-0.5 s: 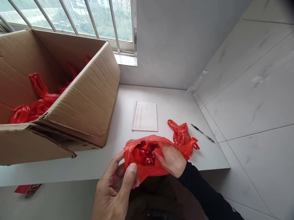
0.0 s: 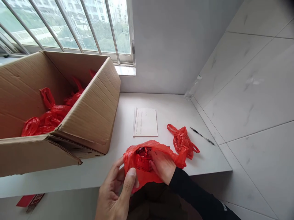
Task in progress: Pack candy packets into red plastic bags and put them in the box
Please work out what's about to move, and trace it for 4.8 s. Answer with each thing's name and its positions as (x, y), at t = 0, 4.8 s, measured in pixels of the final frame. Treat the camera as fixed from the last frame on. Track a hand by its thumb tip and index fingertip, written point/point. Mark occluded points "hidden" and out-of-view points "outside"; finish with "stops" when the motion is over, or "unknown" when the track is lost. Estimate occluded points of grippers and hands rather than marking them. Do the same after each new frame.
left hand: (135, 169)/(131, 156) (124, 167)/(129, 158)

